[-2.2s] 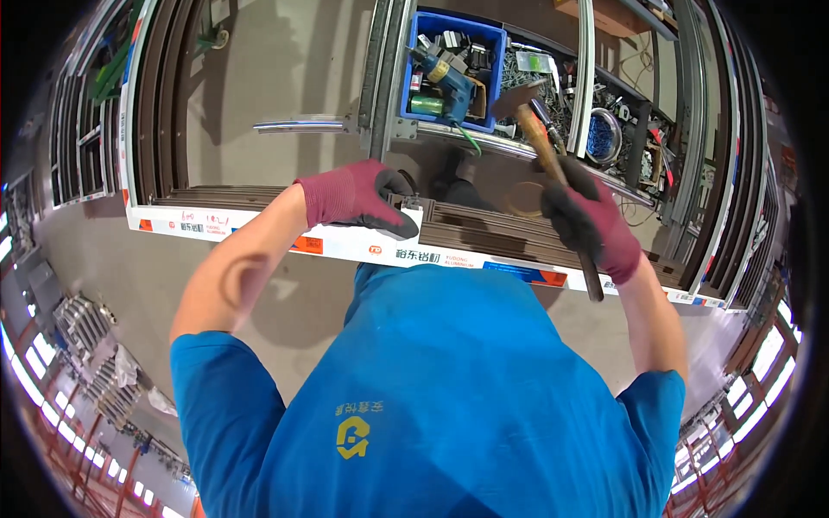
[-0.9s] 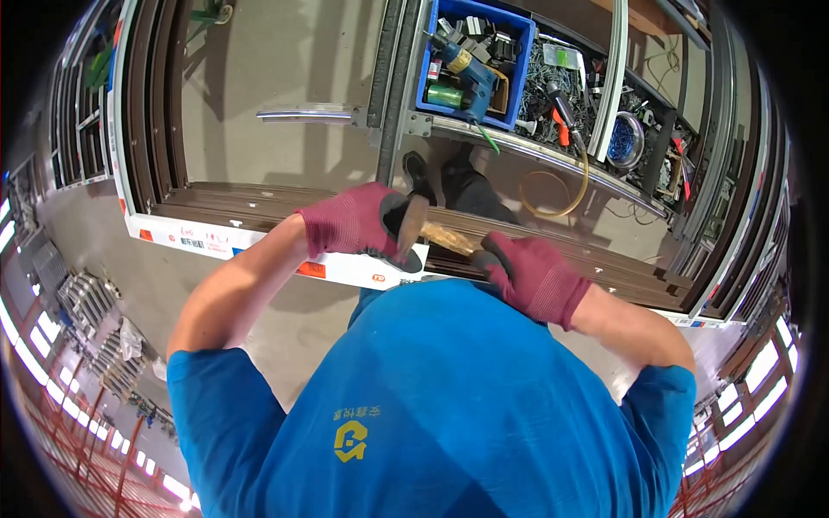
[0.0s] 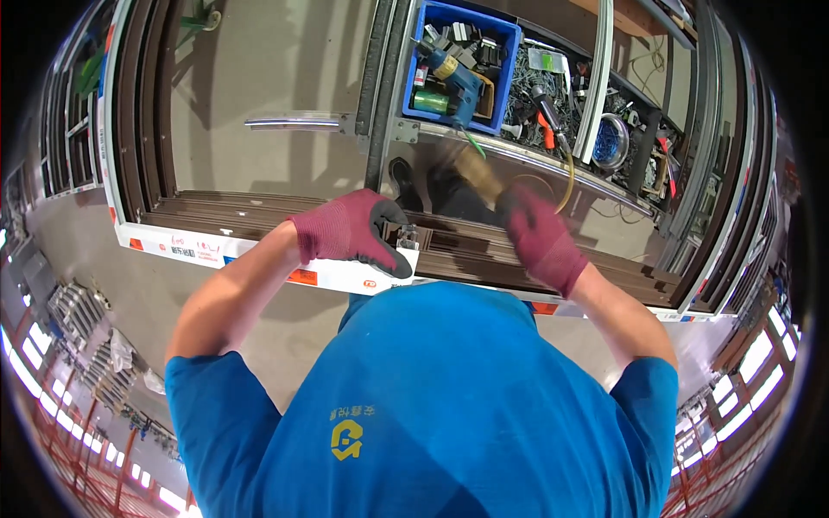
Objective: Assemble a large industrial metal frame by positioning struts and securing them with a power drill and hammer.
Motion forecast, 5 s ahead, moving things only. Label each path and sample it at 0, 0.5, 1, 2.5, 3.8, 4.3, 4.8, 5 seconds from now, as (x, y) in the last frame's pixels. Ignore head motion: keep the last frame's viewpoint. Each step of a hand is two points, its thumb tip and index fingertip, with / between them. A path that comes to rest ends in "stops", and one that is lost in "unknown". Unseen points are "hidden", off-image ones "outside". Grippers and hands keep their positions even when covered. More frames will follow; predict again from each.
wooden-handled hammer: (486, 183) (472, 224) (461, 206) (603, 145) (621, 168) stops
blue and yellow power drill: (459, 79) (459, 79) (459, 79) (459, 79) (466, 89) (644, 144) (542, 343) (567, 298)
left hand: (398, 274)/(395, 235) (399, 267)/(394, 235) (403, 251)/(405, 215) (362, 239)/(350, 225) (381, 246)/(370, 225) (412, 193)/(408, 159) (429, 259)/(482, 222) (418, 222)/(443, 174)
right hand: (503, 218)/(499, 206) (506, 239)/(501, 224) (438, 274)/(468, 212) (585, 146)/(587, 150) (475, 108)/(469, 105) (590, 191)/(619, 133) (507, 333)/(513, 237) (530, 304)/(513, 195)

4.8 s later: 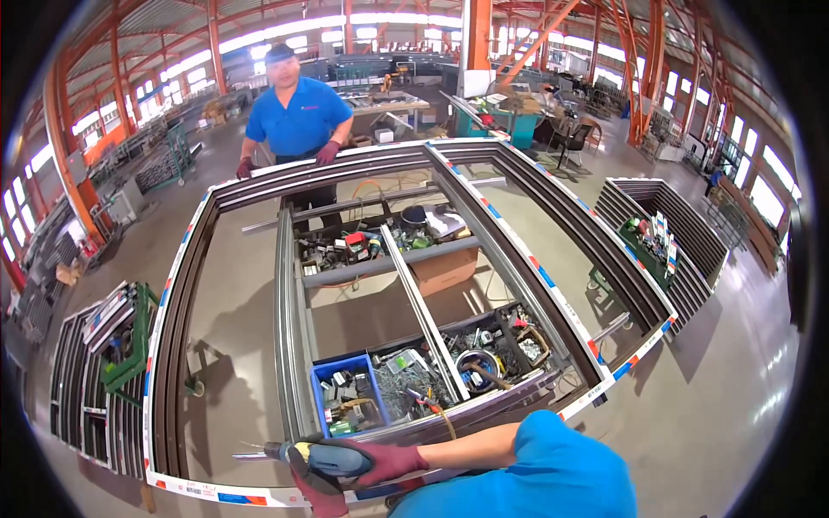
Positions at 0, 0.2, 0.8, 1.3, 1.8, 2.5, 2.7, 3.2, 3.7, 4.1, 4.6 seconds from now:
blue and yellow power drill: (326, 458) (322, 436) (328, 383) (308, 424) (310, 430) (304, 432) (301, 434) (293, 429) (283, 423) (295, 417) (297, 419)
left hand: (285, 453)/(311, 441) (283, 446)/(299, 434) (268, 491)/(261, 478) (266, 506)/(255, 495) stops
right hand: (355, 488)/(320, 438) (346, 463)/(311, 423) (353, 367)/(339, 367) (330, 406)/(317, 409) (335, 407)/(312, 401) (336, 403)/(309, 403) (328, 406)/(300, 408) (326, 411)/(300, 407) (327, 429)/(298, 432) (329, 417)/(308, 421) (323, 416)/(314, 422)

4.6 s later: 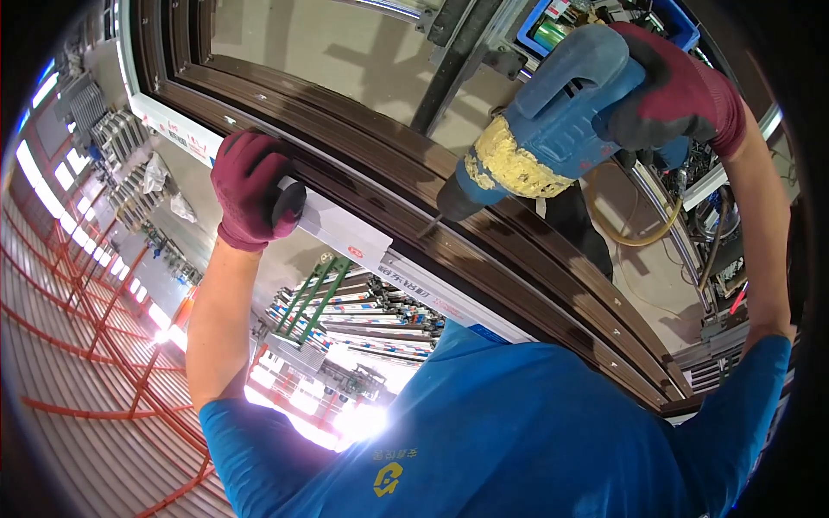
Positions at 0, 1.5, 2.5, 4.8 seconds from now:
blue and yellow power drill: (551, 126) (531, 119) (526, 123) (641, 45)
short white metal positioning jig: (346, 231) (340, 231) hidden (423, 92)
right hand: (607, 122)/(556, 65) (570, 113)/(532, 71) (557, 167)/(480, 84) (702, 130)/(688, 116)

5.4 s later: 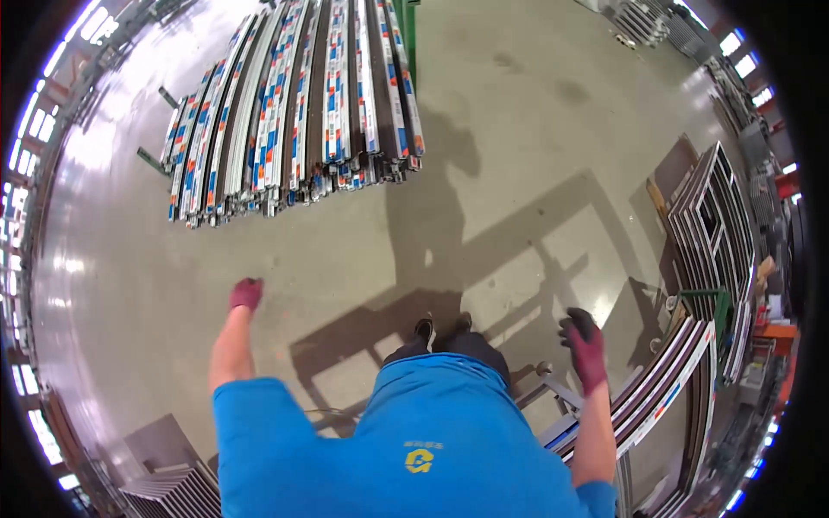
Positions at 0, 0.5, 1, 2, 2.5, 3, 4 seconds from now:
long metal strut with printed film: (367, 78) (412, 33) (328, 27) (296, 147) (346, 202) (403, 202) (415, 469)
left hand: (253, 282)/(247, 286) (342, 389)/(342, 391) (352, 344)/(345, 339) (271, 312)/(276, 310) (347, 359)/(335, 385) (394, 387)/(394, 382) (395, 307)/(392, 322)
right hand: (564, 323)/(565, 310) (396, 157)/(408, 157) (351, 117)/(352, 121) (360, 92)/(335, 61) (376, 80)/(346, 85) (395, 95)/(373, 103) (415, 220)/(374, 243)

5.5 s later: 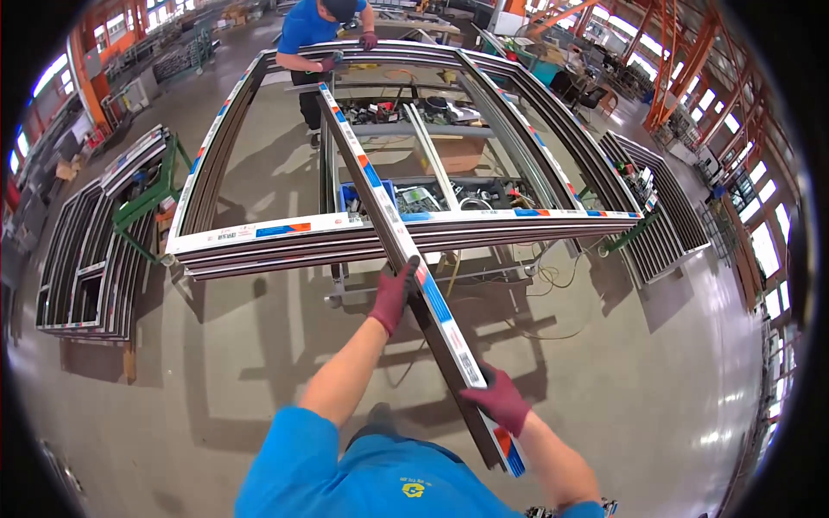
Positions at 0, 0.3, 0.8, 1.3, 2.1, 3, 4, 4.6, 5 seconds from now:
long metal strut with printed film: (399, 240) (390, 224) (388, 218) (400, 234) (405, 230) (400, 228) (398, 207) (393, 200) (393, 198)
left hand: (411, 259)/(409, 264) (412, 310)/(417, 309) (418, 346)/(433, 349) (422, 354)/(431, 371) (380, 364)/(375, 375) (406, 375)/(407, 367) (398, 358)/(395, 346) (435, 297)/(423, 309) (433, 304)/(430, 307)
right hand: (461, 394)/(463, 364) (423, 317)/(419, 302) (392, 271)/(392, 263) (442, 354)/(438, 371) (450, 356)/(447, 348) (452, 361)/(441, 372) (456, 381)/(449, 385) (491, 428)/(487, 431) (485, 437)/(481, 440)

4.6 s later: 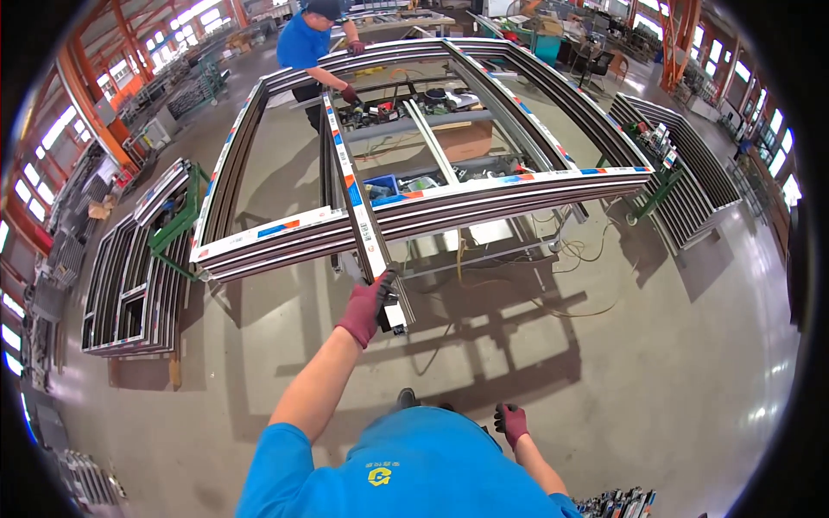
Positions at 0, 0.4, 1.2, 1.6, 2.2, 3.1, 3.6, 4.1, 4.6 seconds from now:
long metal strut with printed film: (352, 188) (356, 186) (340, 159) (338, 135) (337, 138) (306, 131) stops
silver pneumatic screwdriver: hidden hidden hidden (418, 185) (418, 185) (420, 195) (439, 199) (478, 250) hidden
left hand: (393, 267)/(392, 282) (398, 275)/(399, 279) (367, 234)/(356, 221) (351, 177)/(345, 174) (351, 195)/(341, 191) (413, 199)/(408, 210) (442, 203)/(441, 207) (477, 207)/(473, 212) (497, 212)/(495, 212)
right hand: (498, 406)/(496, 409) (494, 416)/(492, 419) (486, 367)/(485, 372) (482, 348)/(481, 354) (489, 338)/(488, 344) (491, 314)/(488, 320) (484, 297)/(480, 298) (476, 287)/(469, 283) unknown

